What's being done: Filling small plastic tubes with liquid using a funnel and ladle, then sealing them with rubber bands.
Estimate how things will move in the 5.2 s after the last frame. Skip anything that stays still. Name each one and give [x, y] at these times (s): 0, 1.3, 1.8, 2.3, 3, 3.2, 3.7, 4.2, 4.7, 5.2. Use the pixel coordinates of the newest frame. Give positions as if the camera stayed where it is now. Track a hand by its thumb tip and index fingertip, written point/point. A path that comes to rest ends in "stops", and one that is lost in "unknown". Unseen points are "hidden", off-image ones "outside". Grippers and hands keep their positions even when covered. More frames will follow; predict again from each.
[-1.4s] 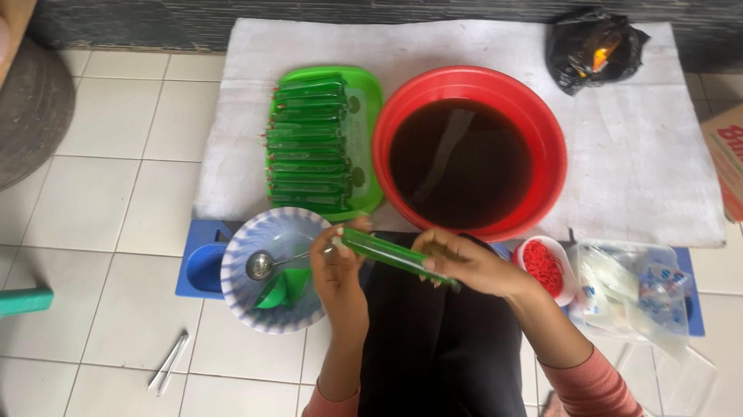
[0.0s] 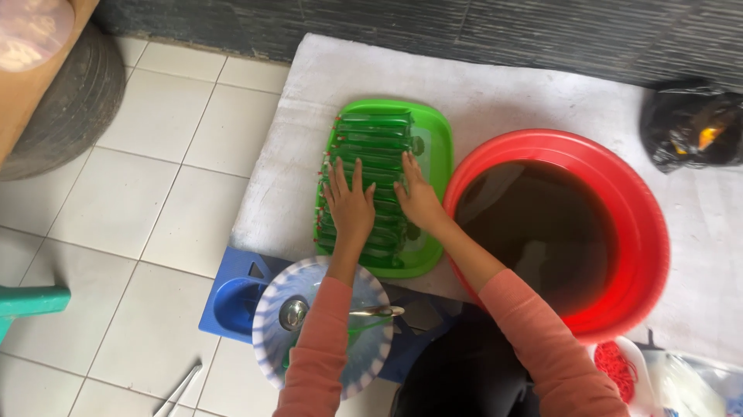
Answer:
clear plastic tube sleeve: hidden hidden hidden outside outside outside [586, 408] [291, 397] [304, 375] [315, 363]
green plastic funnel: [290, 357] [290, 357] [290, 357] [290, 357] [290, 357] [290, 357] [290, 357] [314, 324] [325, 281] [337, 287]
left hand: [372, 184]/[358, 160] [676, 403]/[686, 396] [692, 410]/[691, 410] [705, 414]/[713, 412] outside outside outside [280, 397]/[302, 391] [307, 372]/[315, 364] [317, 360]/[324, 352]
right hand: [395, 182]/[402, 153] outside outside outside outside outside outside [319, 346]/[308, 338] [324, 313]/[325, 303] [341, 327]/[342, 327]

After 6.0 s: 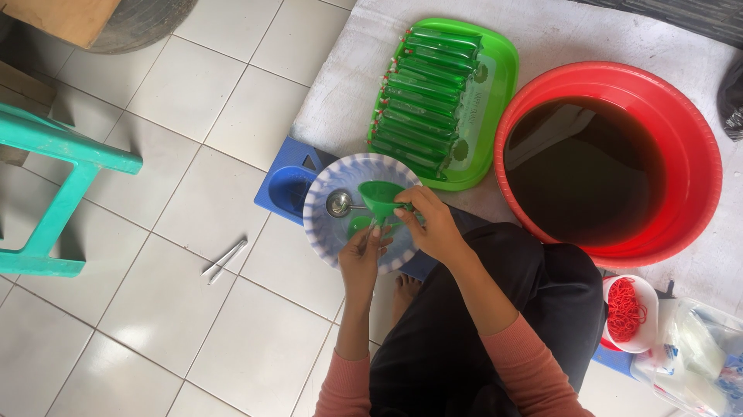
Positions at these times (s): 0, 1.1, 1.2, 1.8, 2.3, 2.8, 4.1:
clear plastic tube sleeve: [374, 235] [337, 259] [334, 260] [456, 249] [531, 233] [524, 232] [576, 225]
green plastic funnel: [381, 198] [321, 221] [317, 220] [414, 197] [486, 197] [486, 195] [562, 155]
green plastic ladle: [361, 226] [358, 218] [359, 227] [512, 158] [605, 182] [570, 183] [719, 135]
left hand: [378, 228]/[383, 224] [333, 247]/[291, 212] [327, 248]/[283, 211] [448, 219]/[419, 164] [532, 213]/[521, 155] [520, 213]/[516, 158] [614, 179]/[611, 105]
right hand: [397, 209]/[391, 205] [378, 218]/[373, 223] [380, 228]/[375, 228] [557, 182]/[554, 169] [641, 203]/[636, 194] [605, 200]/[606, 196] outside

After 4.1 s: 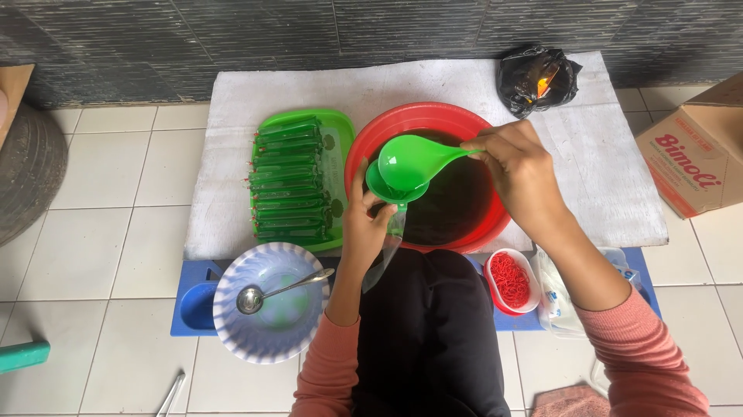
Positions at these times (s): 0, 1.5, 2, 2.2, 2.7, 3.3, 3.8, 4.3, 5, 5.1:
clear plastic tube sleeve: [385, 249] [392, 221] [389, 220] [391, 223] [398, 224] [391, 228] stops
green plastic ladle: [420, 160] [437, 198] [435, 187] [441, 160] [441, 142] [426, 165] [437, 140] [441, 192] [439, 189] [441, 180]
left hand: [395, 206]/[361, 161] [395, 195]/[352, 147] [379, 202]/[341, 156] [382, 207]/[345, 161] [395, 213]/[358, 161] [392, 203]/[348, 157] stops
right hand: [470, 150]/[465, 150] [464, 202]/[460, 198] [459, 193]/[455, 187] [476, 164]/[471, 158] [491, 136]/[487, 129] [465, 157]/[458, 158] [481, 138]/[474, 140] [470, 193]/[462, 192] [463, 191]/[460, 186] [468, 181]/[465, 175]

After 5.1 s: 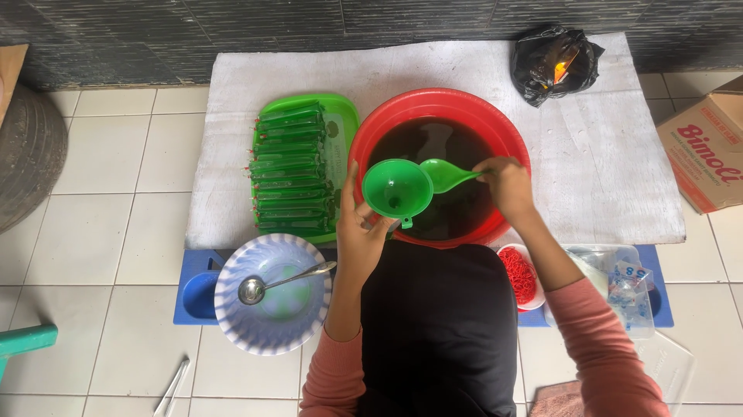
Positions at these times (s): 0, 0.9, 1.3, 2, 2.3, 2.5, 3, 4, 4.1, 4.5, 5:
green plastic ladle: [449, 175] [432, 168] [424, 179] [431, 173] [444, 165] [452, 140] [447, 193] [458, 137] [454, 142] [436, 157] [451, 158]
right hand: [478, 176]/[475, 170] [487, 150]/[482, 150] [479, 156]/[472, 158] [476, 174]/[462, 168] [486, 161]/[481, 171] [498, 138]/[492, 142] [471, 185]/[468, 190] [528, 125]/[510, 127] [528, 127]/[506, 128] [496, 147]/[492, 146] [493, 163]/[489, 162]

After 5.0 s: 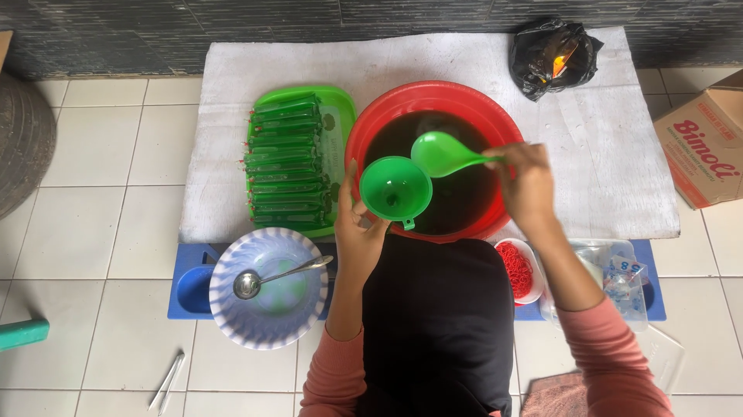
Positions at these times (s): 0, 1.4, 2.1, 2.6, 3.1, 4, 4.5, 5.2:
clear plastic tube sleeve: hidden hidden [238, 310] [241, 310] [235, 308] [323, 284] [455, 294] [478, 304]
green plastic funnel: [395, 190] [318, 200] [228, 276] [230, 276] [247, 231] [259, 296] stops
green plastic ladle: [448, 155] [400, 161] [298, 296] [287, 296] stops
left hand: [399, 206]/[352, 160] [325, 215]/[265, 178] [225, 295]/[163, 283] [238, 296]/[182, 279] [234, 300]/[192, 284] [328, 284]/[283, 246] [483, 266]/[460, 241] [489, 288]/[490, 256]
right hand: [490, 161]/[487, 160] [428, 186]/[428, 176] [290, 285]/[292, 272] [219, 286]/[213, 288] [253, 231]/[250, 232] [351, 281]/[340, 268] [475, 278]/[465, 255] [488, 274]/[488, 272]

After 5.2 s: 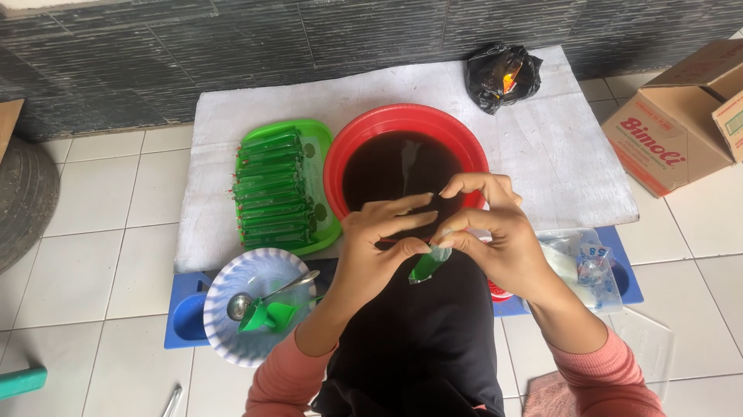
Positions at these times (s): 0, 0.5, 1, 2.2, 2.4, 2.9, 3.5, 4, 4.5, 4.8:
clear plastic tube sleeve: [430, 263] [442, 286] [448, 267] [439, 292] [437, 286] [463, 298] [483, 260] [491, 264] [460, 278] [429, 298]
red rubber band: hidden hidden hidden hidden hidden hidden hidden hidden [498, 253] [456, 254]
left hand: [434, 245]/[433, 219] [459, 277]/[451, 270] [468, 245]/[448, 257] [434, 238]/[431, 258] [434, 233]/[434, 255] [475, 249]/[471, 268] [500, 227]/[494, 240] [509, 238]/[505, 242] [489, 261]/[482, 267] [455, 250]/[453, 256]
right hand: [437, 238]/[437, 237] [436, 255]/[430, 258] [472, 285]/[468, 222] [444, 271]/[416, 282] [435, 292]/[424, 276] [441, 290]/[433, 301] [500, 262]/[499, 258] [493, 254]/[494, 255] [497, 247]/[492, 253] [458, 254]/[458, 257]

